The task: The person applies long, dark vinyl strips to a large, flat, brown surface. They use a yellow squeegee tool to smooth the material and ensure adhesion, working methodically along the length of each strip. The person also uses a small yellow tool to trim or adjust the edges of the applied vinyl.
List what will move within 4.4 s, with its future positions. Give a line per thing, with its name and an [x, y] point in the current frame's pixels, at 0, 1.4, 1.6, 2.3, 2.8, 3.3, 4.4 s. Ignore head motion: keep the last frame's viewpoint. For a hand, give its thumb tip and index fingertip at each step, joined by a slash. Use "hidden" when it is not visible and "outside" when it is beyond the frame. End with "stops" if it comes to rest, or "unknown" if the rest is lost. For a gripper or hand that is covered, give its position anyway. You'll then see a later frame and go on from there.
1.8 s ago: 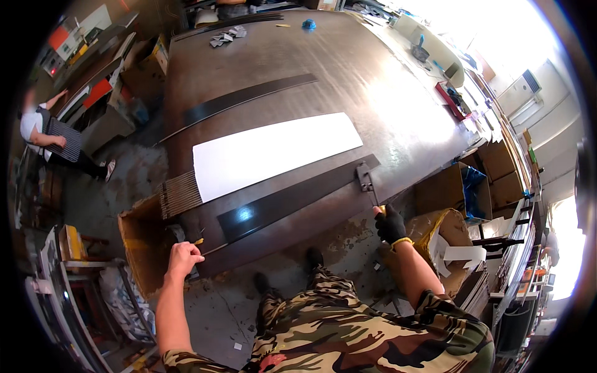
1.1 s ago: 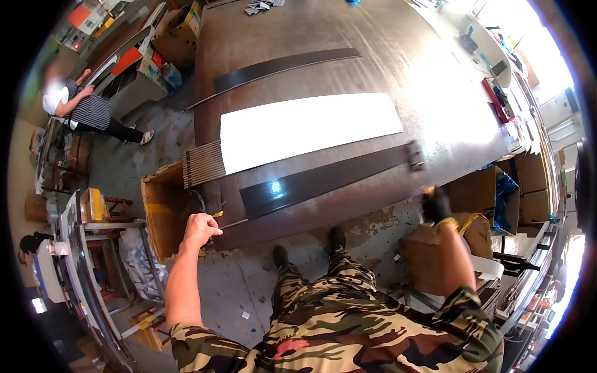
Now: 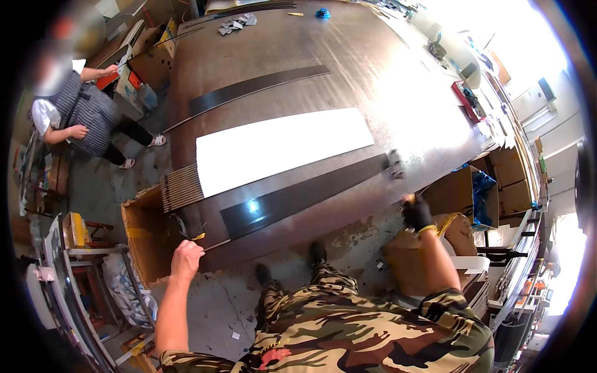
yellow-handled sealing iron: [402, 183] [428, 159] stops
long dark strip with thin rod: [306, 194] [309, 194] [306, 194] [291, 154] [252, 88] [250, 83] [250, 83]
left hand: [203, 252]/[201, 251] [205, 251]/[205, 253] [208, 248]/[207, 250] [165, 205]/[163, 206] [162, 138]/[163, 135] [169, 206]/[174, 216] [207, 251]/[202, 248]
right hand: [404, 200]/[407, 204] [276, 251]/[281, 217] [226, 275]/[217, 248] [346, 123]/[335, 126] [298, 91]/[295, 100] [318, 178]/[315, 186] [268, 222]/[277, 211]

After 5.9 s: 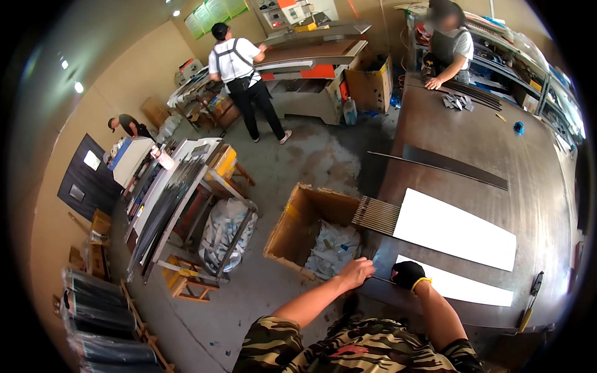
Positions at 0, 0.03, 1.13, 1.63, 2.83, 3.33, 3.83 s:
yellow-handled sealing iron: [531, 302] [531, 302] [531, 302] [531, 302] [386, 296] [519, 317] [397, 305]
long dark strip with thin rod: [448, 287] [449, 288] [431, 267] [426, 271] [455, 283] stops
left hand: [369, 274]/[366, 275] [369, 274]/[367, 274] [352, 273]/[353, 264] [332, 295]/[331, 289] [351, 268]/[352, 268] [342, 266]/[344, 265] [345, 267]/[346, 265]

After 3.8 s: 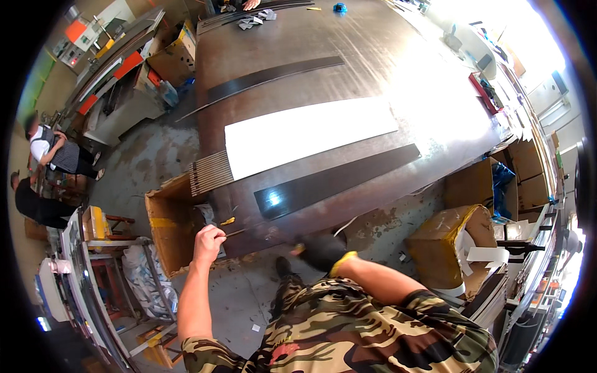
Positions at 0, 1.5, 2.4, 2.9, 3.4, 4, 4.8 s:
yellow-handled sealing iron: [285, 243] [290, 242] [271, 246] [440, 157] [451, 144] stops
long dark strip with thin rod: [338, 178] [342, 182] [340, 178] [339, 179] [341, 180] [346, 178] [283, 99]
left hand: [223, 239]/[222, 236] [226, 242]/[221, 238] [224, 240]/[226, 237] [218, 243]/[220, 241] [226, 243]/[225, 246] [275, 219]/[272, 219] [201, 137]/[202, 137]
right hand: [301, 252]/[306, 239] [305, 252]/[311, 244] [295, 258]/[300, 247] [438, 165]/[447, 168] [303, 241]/[302, 206] [383, 177]/[380, 179] [344, 88]/[341, 93]

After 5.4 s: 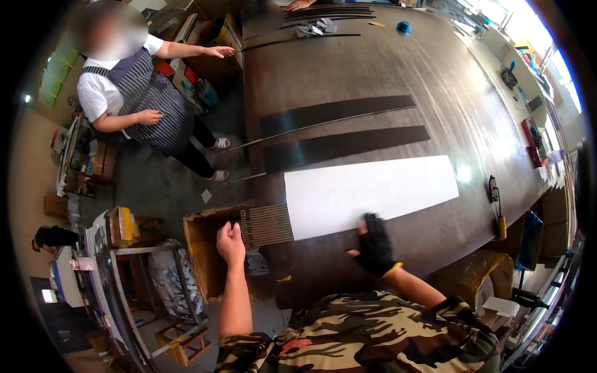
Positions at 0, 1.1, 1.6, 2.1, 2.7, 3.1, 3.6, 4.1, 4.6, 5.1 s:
yellow-handled sealing iron: [497, 209] [497, 209] [497, 209] [497, 209] [497, 209] [497, 209] [497, 209] [497, 209] [471, 248] [334, 306]
long dark strip with thin rod: hidden [380, 233] [388, 253] [382, 251] [385, 249] [372, 232] [355, 216] [359, 227] [391, 237] [393, 240]
white backing paper strip: hidden [387, 237] [390, 259] [386, 256] [391, 255] [477, 236] [502, 297] [501, 308] stops
left hand: [239, 223]/[233, 221] [251, 266]/[254, 274] [294, 287]/[293, 283] [300, 279]/[300, 279] [301, 278]/[300, 278] [279, 278]/[278, 274] [286, 273]/[283, 262] [271, 306]/[265, 295] [273, 287]/[272, 281] [278, 281]/[277, 280]
right hand: [352, 251]/[365, 221] [391, 228]/[383, 238] [339, 273]/[344, 266] [324, 269]/[328, 264] [326, 264]/[327, 262] [512, 263]/[512, 264] [500, 332]/[501, 333] [502, 229]/[516, 223] [462, 260]/[468, 257] [347, 310]/[354, 298]

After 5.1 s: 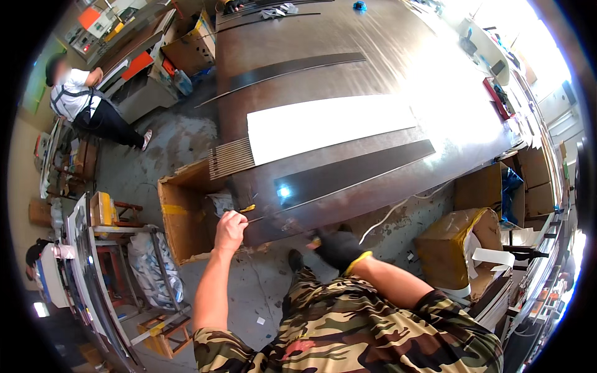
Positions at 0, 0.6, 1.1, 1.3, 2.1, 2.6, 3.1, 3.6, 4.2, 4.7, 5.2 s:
yellow-handled sealing iron: [300, 233] [415, 179] [429, 170] [448, 164] [414, 177] [412, 179] [467, 145] stops
long dark strip with thin rod: [355, 172] [357, 171] [356, 173] [356, 172] [354, 172] [358, 176] [362, 172] [357, 175] [358, 177] [318, 78] [300, 80]
left hand: [245, 224]/[243, 223] [243, 227]/[242, 223] [241, 229]/[239, 224] [242, 228]/[240, 223] [243, 229]/[241, 223] [241, 232]/[238, 225] [234, 233]/[235, 228] [247, 232]/[247, 229] [244, 225]/[241, 227] [196, 115]/[197, 113] [203, 124]/[202, 112]
right hand: [317, 245]/[324, 234] [413, 196]/[415, 199] [429, 187]/[430, 190] [444, 178]/[446, 184] [416, 194]/[419, 200] [414, 195]/[419, 195] [426, 139]/[433, 126] [306, 181]/[314, 157] [370, 178]/[374, 177] [359, 67]/[346, 67] [382, 120]/[396, 106]

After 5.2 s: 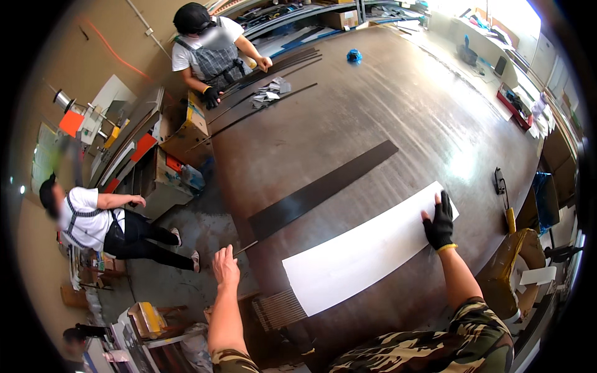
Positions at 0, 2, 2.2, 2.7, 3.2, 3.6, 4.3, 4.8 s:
yellow-handled sealing iron: [506, 201] [506, 201] [506, 201] [506, 201] [506, 201] [506, 201] [500, 216] [351, 366]
long dark strip with thin rod: hidden [395, 299] [395, 300] [399, 294] [391, 273] [378, 274] [397, 272] [404, 286]
white backing paper strip: hidden [395, 317] [394, 319] [404, 309] [530, 228] [543, 273] stops
left hand: [233, 261]/[228, 249] [327, 346]/[327, 345] [328, 343]/[328, 344] [327, 343]/[327, 343] [311, 350]/[311, 349] [311, 353]/[307, 346] [307, 355]/[302, 350] [309, 352]/[310, 352]
right hand: [421, 214]/[434, 194] [344, 335]/[345, 327] [347, 334]/[348, 325] [347, 321]/[349, 318] [555, 255]/[557, 260] [538, 278]/[542, 275] [497, 230]/[502, 222] [370, 359]/[373, 347]

